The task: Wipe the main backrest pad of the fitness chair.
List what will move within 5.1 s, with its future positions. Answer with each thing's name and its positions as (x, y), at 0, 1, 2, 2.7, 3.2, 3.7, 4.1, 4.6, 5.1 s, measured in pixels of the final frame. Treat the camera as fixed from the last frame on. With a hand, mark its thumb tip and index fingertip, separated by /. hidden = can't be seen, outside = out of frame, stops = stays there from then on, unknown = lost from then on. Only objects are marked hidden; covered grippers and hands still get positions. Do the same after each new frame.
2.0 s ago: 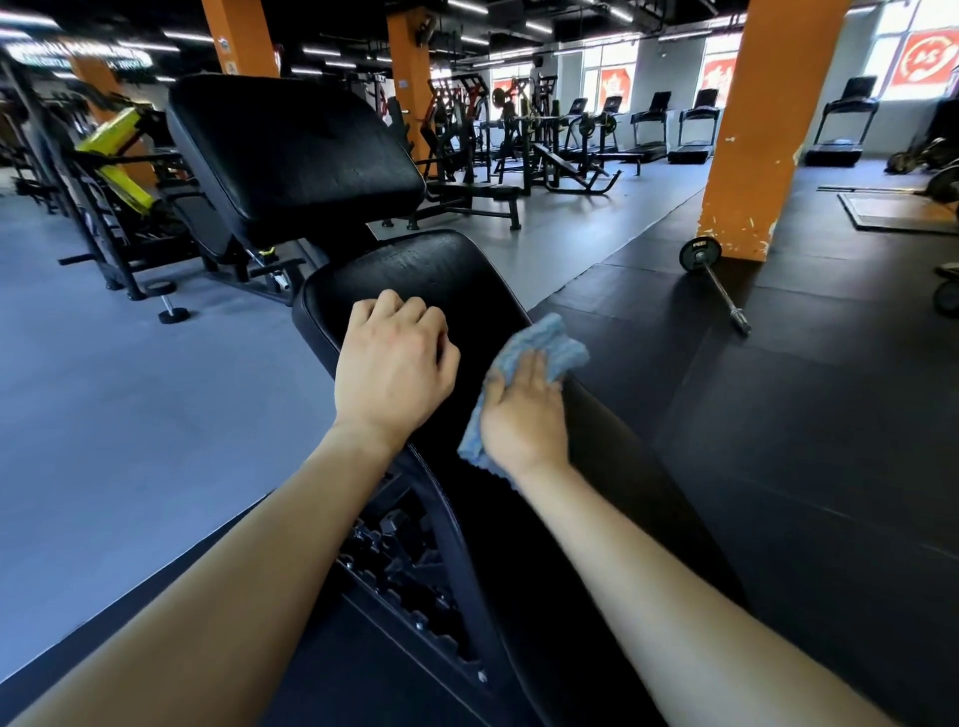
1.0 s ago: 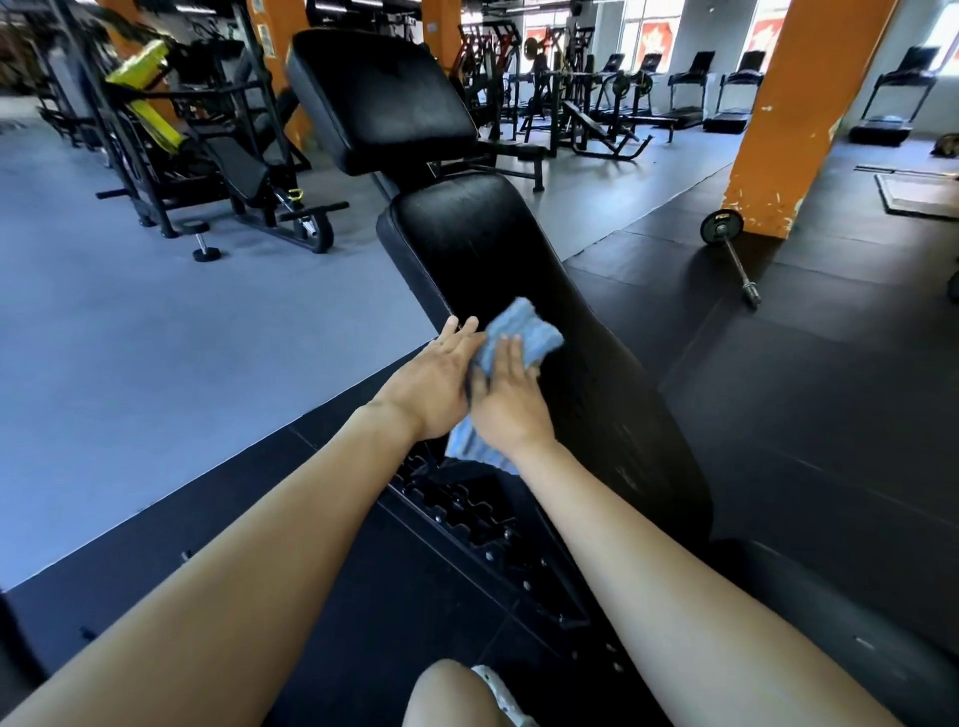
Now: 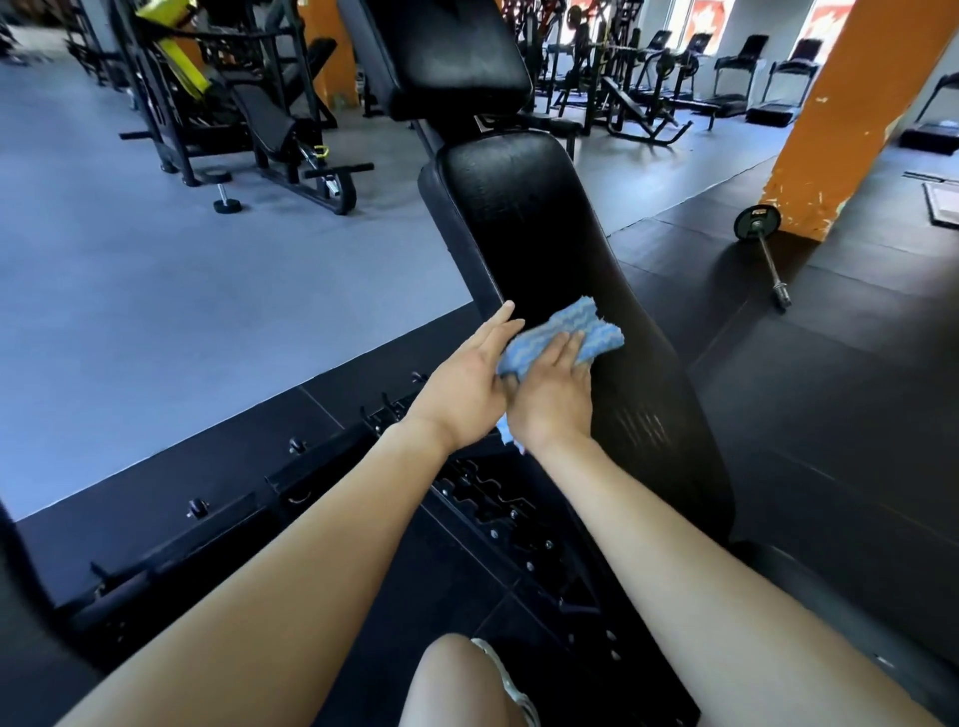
light blue cleaning cloth: (551, 349) (586, 438) (619, 414) (578, 427) (554, 401) (543, 427) (517, 457) (524, 520) (543, 533)
left hand: (501, 375)/(524, 318) (523, 407)/(513, 369) (536, 381)/(515, 389) (532, 384)/(519, 398) (504, 391)/(511, 410) (478, 397)/(482, 413) (472, 409)/(475, 421) (472, 426)/(473, 436) (513, 445)/(511, 453)
right hand: (507, 377)/(568, 342) (578, 448)/(590, 431) (613, 448)/(619, 400) (565, 426)/(599, 392) (520, 434)/(560, 411) (525, 455)/(554, 439) (532, 468)/(526, 459) (537, 540)/(562, 516) (570, 552)/(540, 504)

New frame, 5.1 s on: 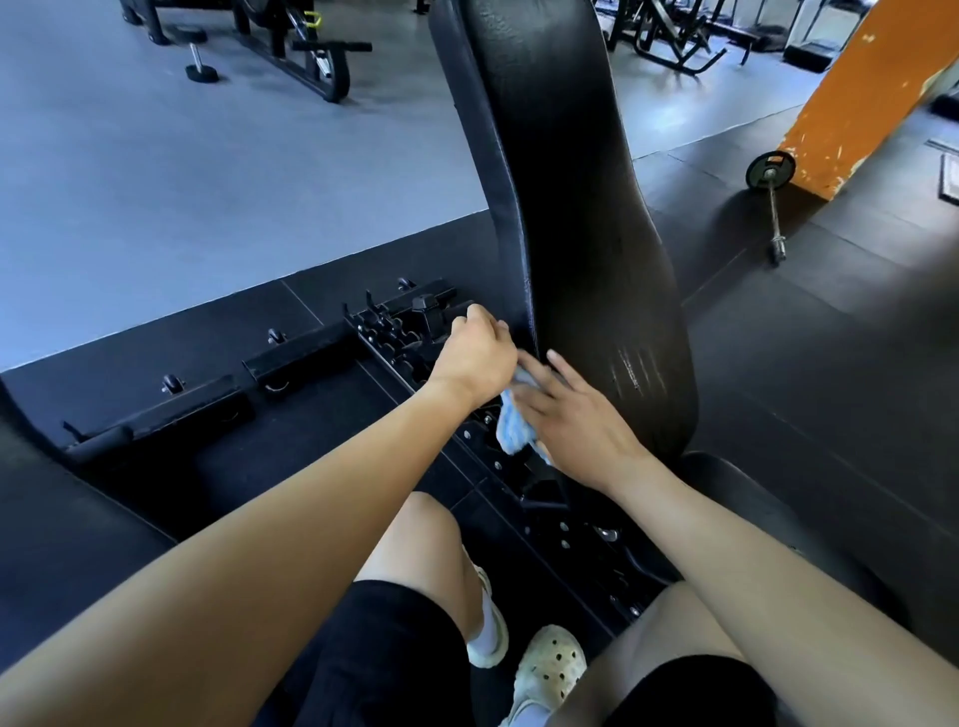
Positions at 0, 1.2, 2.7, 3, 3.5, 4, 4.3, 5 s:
light blue cleaning cloth: (518, 412) (572, 411) (566, 460) (565, 458) (578, 495) (590, 545) (594, 480) (608, 409)
left hand: (501, 321)/(497, 331) (500, 353)/(496, 362) (537, 453)/(563, 468) (535, 450)/(558, 454) (547, 483)/(573, 491) (566, 520)/(591, 534) (555, 511)/(581, 532) (594, 459)/(584, 475)
right hand: (542, 431)/(519, 386) (529, 436)/(600, 395) (564, 479)/(592, 484) (569, 474)/(594, 482) (588, 504)/(611, 516) (610, 545)/(621, 544) (604, 485)/(621, 492) (616, 431)/(607, 426)

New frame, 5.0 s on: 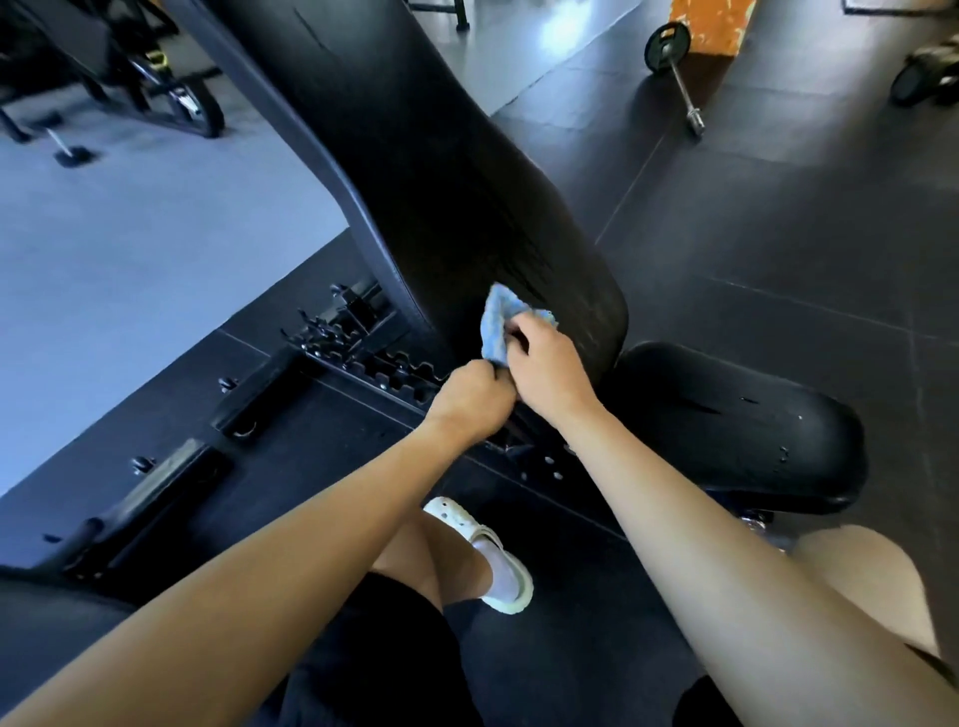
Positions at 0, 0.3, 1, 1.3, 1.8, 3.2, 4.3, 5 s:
light blue cleaning cloth: (502, 330) (521, 372) (506, 277) (441, 206) (457, 221) (484, 262) (512, 235) (481, 205)
left hand: (502, 381)/(502, 400) (460, 320)/(459, 319) (410, 223)/(393, 191) (408, 222)/(392, 186) (413, 223)/(391, 188) (417, 194)/(401, 192) (426, 158)/(414, 164) (421, 159)/(410, 165)
right hand: (516, 347)/(510, 346) (539, 351)/(524, 344) (489, 262)/(492, 232) (422, 219)/(414, 178) (444, 221)/(441, 186) (471, 241)/(474, 218) (505, 213)/(517, 199) (464, 172)/(479, 161)

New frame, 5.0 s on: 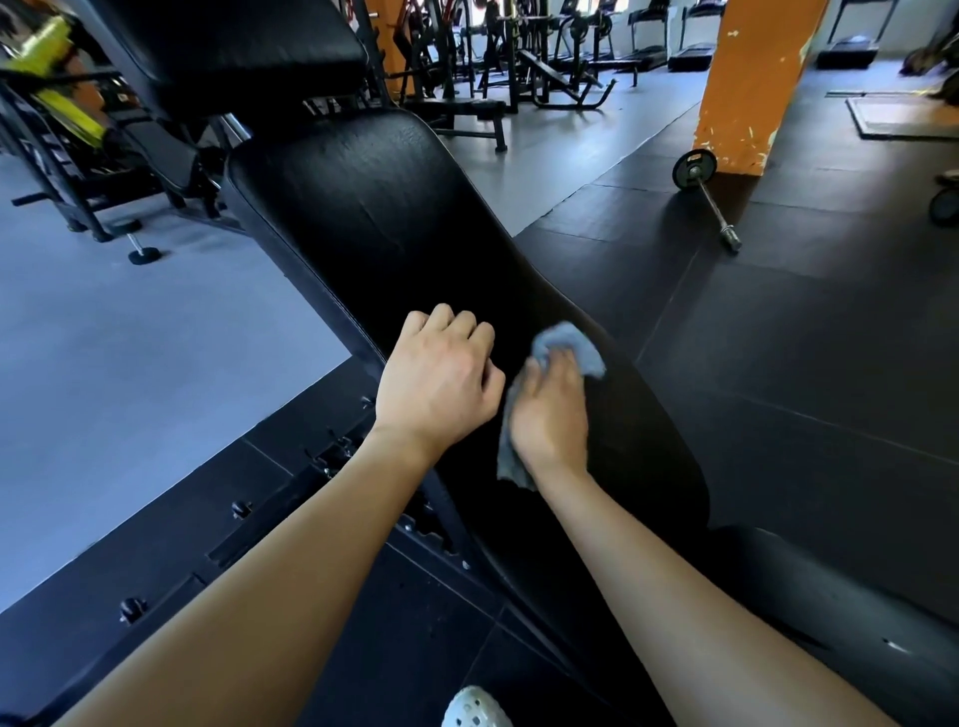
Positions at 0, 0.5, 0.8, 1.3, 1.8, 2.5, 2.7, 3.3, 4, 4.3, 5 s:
light blue cleaning cloth: (545, 390) (613, 467) (543, 430) (631, 502) (672, 559) (641, 554) (669, 554) (682, 558) (653, 547) (664, 538) (662, 511)
left hand: (484, 355)/(470, 358) (487, 356)/(470, 362) (508, 395)/(492, 396) (578, 474)/(569, 462) (577, 468)/(562, 463) (588, 472)/(564, 464) (590, 473)/(563, 467) (592, 479)/(560, 469) (590, 486)/(569, 460) stops
right hand: (529, 357)/(543, 338) (612, 445)/(624, 430) (539, 415)/(541, 378) (619, 490)/(620, 451) (654, 540)/(659, 501) (615, 548)/(619, 497) (657, 538)/(670, 501) (666, 534)/(684, 506) (620, 543)/(633, 495) (656, 519)/(663, 484) (642, 487)/(658, 460)

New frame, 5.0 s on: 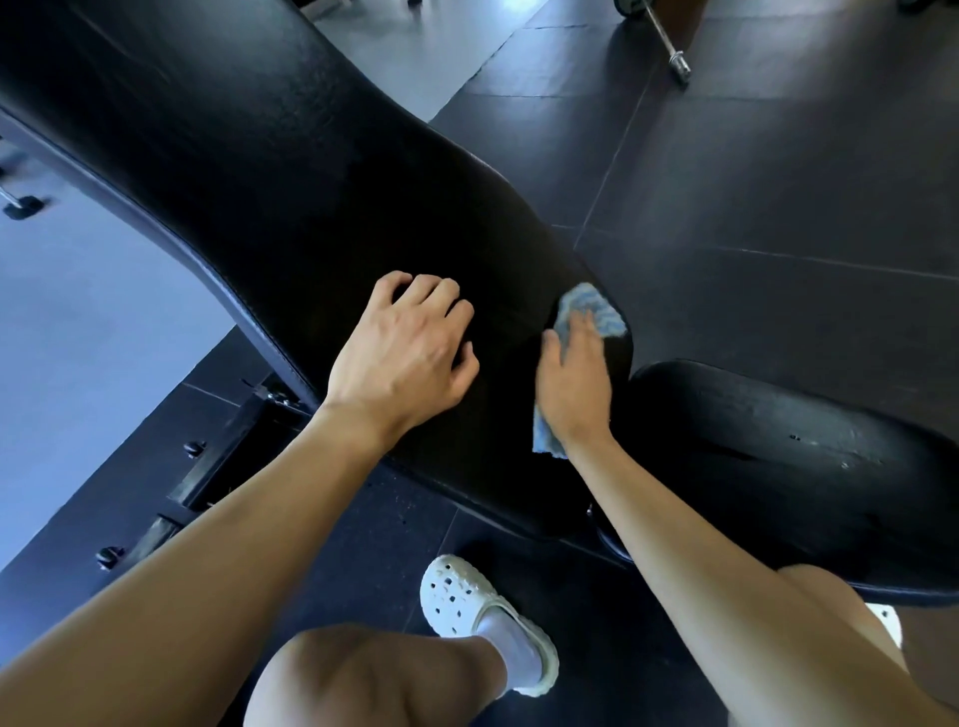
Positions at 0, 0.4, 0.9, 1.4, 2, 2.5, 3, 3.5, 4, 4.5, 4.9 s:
light blue cleaning cloth: (571, 357) (598, 392) (580, 417) (598, 475) (619, 536) (600, 551) (629, 400) (620, 336) (620, 350) (598, 331) (538, 277)
left hand: (470, 336)/(451, 320) (471, 335)/(453, 316) (475, 348)/(471, 336) (598, 412)/(566, 404) (642, 492)/(550, 434) (560, 494)/(598, 445) (551, 352)/(553, 321) (514, 316)/(515, 296) (518, 323)/(510, 298) (512, 320)/(514, 291) (454, 269)/(454, 242)
right hand: (546, 335)/(565, 305) (585, 377)/(597, 343) (590, 389)/(583, 373) (615, 398)/(559, 397) (654, 519)/(682, 443) (598, 564)/(613, 509) (663, 379)/(661, 368) (597, 340)/(623, 326) (606, 353)/(621, 331) (583, 337)/(598, 314) (527, 297)/(533, 265)

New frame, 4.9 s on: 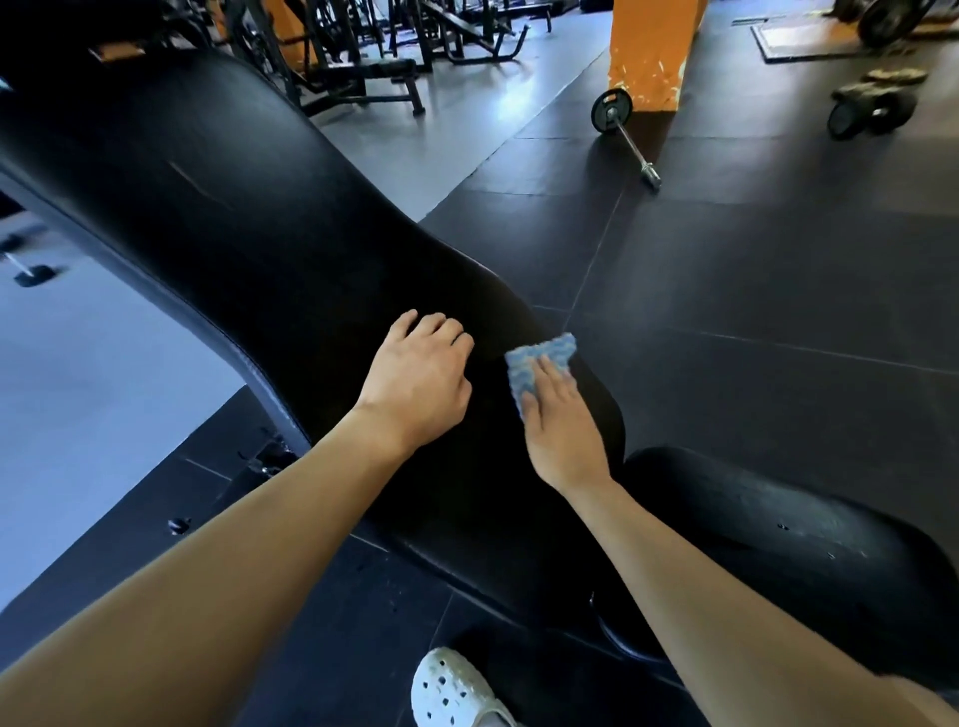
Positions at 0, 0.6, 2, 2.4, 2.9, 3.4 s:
light blue cleaning cloth: (538, 370) (524, 333) (457, 249) (521, 293) (524, 293) (533, 312)
left hand: (464, 366)/(464, 340) (456, 353)/(460, 346) (466, 313)/(458, 311) (477, 306)/(465, 316) (505, 319)/(494, 323) (526, 341)/(516, 330)
right hand: (528, 389)/(532, 358) (512, 349)/(512, 320) (461, 245)/(447, 230) (525, 286)/(513, 301) (511, 285)/(522, 298) (545, 302)/(526, 317)

